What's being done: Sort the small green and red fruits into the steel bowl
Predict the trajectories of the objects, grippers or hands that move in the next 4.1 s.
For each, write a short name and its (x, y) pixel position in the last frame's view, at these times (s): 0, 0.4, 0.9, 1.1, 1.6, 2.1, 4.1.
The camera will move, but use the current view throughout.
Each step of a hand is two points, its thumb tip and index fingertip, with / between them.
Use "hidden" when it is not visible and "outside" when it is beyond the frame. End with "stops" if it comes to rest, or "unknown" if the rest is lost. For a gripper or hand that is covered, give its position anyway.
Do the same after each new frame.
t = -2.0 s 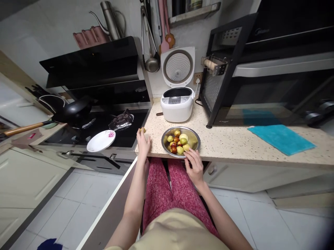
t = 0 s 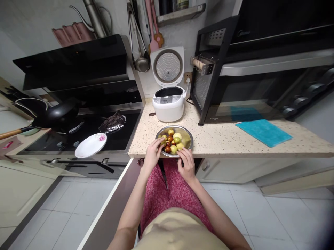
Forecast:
steel bowl: (174, 141) (174, 141) (174, 141) (174, 141) (171, 138) (164, 131) (141, 124)
left hand: (163, 145)/(167, 139) (162, 149)/(164, 139) (164, 156)/(166, 145) (164, 157)/(166, 146) (161, 151)/(163, 141) (160, 129)/(160, 121) (152, 129)/(145, 119)
right hand: (182, 159)/(176, 152) (181, 159)/(176, 151) (180, 158)/(176, 151) (180, 158)/(176, 151) (181, 149)/(175, 149) (173, 133)/(167, 135) (152, 117)/(140, 111)

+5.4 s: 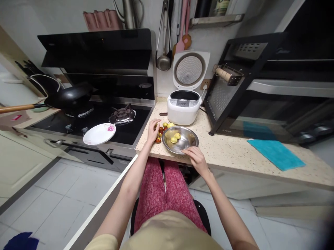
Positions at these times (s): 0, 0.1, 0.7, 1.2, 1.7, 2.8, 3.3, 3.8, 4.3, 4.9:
yellow-green fruit with brown patch: hidden hidden hidden hidden hidden (150, 138) (150, 142) (150, 144) (186, 157) (192, 160)
green oval fruit: hidden hidden hidden hidden (183, 144) (211, 139) (209, 146) stops
left hand: (160, 124)/(163, 122) (170, 129)/(172, 125) (179, 141)/(183, 142) (180, 147)/(180, 150) (171, 137)/(174, 134) (149, 140)/(146, 131) (149, 140)/(146, 131) (148, 139)/(146, 134) (176, 145)/(178, 138) (181, 145)/(184, 142)
right hand: (190, 154)/(180, 153) (189, 155)/(180, 154) (189, 157)/(181, 154) (187, 158)/(181, 154) (182, 160)/(180, 152) (208, 141)/(207, 136) (210, 151)/(211, 142) (212, 161)/(213, 153) (209, 164)/(207, 155) (209, 165)/(208, 156)

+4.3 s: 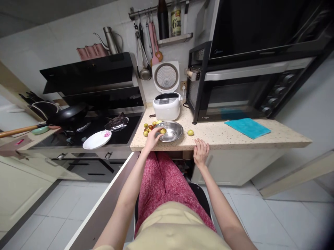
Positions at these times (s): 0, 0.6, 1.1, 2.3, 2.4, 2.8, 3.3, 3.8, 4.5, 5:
steel bowl: (169, 131) (169, 131) (169, 131) (168, 138) stops
yellow-green fruit with brown patch: (163, 131) (169, 135) (163, 134) stops
green oval fruit: (190, 133) (190, 133) (190, 133) (177, 137) (174, 139) (172, 144) stops
left hand: (163, 134)/(164, 128) (168, 135)/(171, 132) (166, 145)/(168, 136) (164, 153)/(169, 148) (164, 153)/(170, 148) (165, 154)/(170, 149) (165, 154)/(170, 149) (162, 151)/(162, 142) (152, 139)/(154, 134) (152, 139)/(156, 133)
right hand: (195, 147)/(193, 140) (195, 148)/(194, 140) (192, 146)/(190, 138) (178, 140)/(174, 133) (175, 142)/(170, 136) (174, 145)/(166, 141) (173, 148)/(168, 143) (174, 151)/(168, 148) stops

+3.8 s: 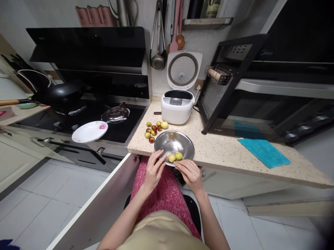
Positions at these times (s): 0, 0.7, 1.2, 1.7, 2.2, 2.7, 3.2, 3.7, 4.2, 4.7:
small red fruit: (152, 140) (152, 139) (156, 143) (166, 149) (169, 153) (186, 154) stops
small yellow-green fruit: (148, 135) (148, 135) (148, 135) (148, 135) (148, 135) (148, 135) (148, 134) (149, 134) (165, 140) (166, 150)
left hand: (163, 163)/(166, 154) (154, 143)/(157, 138) (155, 147)/(160, 141) (162, 155)/(169, 151) (163, 155)/(169, 153) (161, 152)/(166, 147) (149, 137)/(152, 131) (150, 136)/(152, 132) (163, 145)/(168, 140) (164, 149)/(169, 149)

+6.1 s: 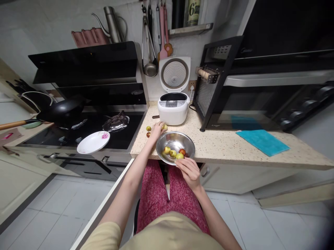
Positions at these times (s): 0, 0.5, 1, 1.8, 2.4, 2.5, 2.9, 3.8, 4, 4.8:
large pale yellow fruit: (164, 127) (167, 126) (177, 146) (173, 147) stops
red and yellow mottled fruit: (154, 136) (154, 136) (154, 136) (155, 135) (154, 136) (154, 136) (159, 141) (164, 154) stops
left hand: (165, 128)/(166, 123) (168, 130)/(170, 123) (175, 147)/(183, 142) (155, 138)/(158, 130) (156, 138)/(158, 135) (156, 139)/(158, 136) (160, 144)/(162, 138) (161, 148)/(164, 141) (153, 140)/(153, 133) (150, 138)/(152, 135)

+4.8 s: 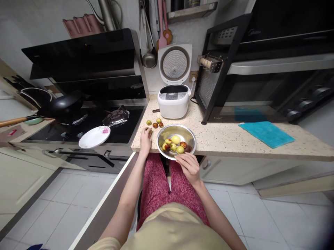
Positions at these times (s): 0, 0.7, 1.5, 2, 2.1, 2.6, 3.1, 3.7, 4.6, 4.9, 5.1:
steel bowl: (176, 142) (177, 141) (174, 139) (168, 143) (168, 143) (169, 143) (169, 142) (169, 142) (172, 140) stops
brown and green mottled fruit: (150, 131) (166, 137) stops
small dark red fruit: (161, 124) (161, 124) (161, 124) (161, 124) (161, 124) (161, 125) (174, 127) (177, 139) (180, 136) stops
left hand: (150, 132)/(153, 129) (168, 137)/(171, 134) (169, 156)/(174, 151) (159, 157)/(165, 154) (160, 158)/(165, 153) (165, 161)/(167, 153) (168, 161)/(170, 154) (168, 160)/(171, 154) (153, 133)/(155, 126) (157, 129)/(161, 122) (156, 129)/(160, 124)
right hand: (178, 161)/(174, 157) (179, 159)/(174, 155) (177, 156)/(173, 152) (171, 122)/(167, 120) (167, 123)/(163, 121) (161, 127)/(158, 125) (177, 129)/(171, 126) (181, 139)/(174, 139) (177, 156)/(172, 150) stops

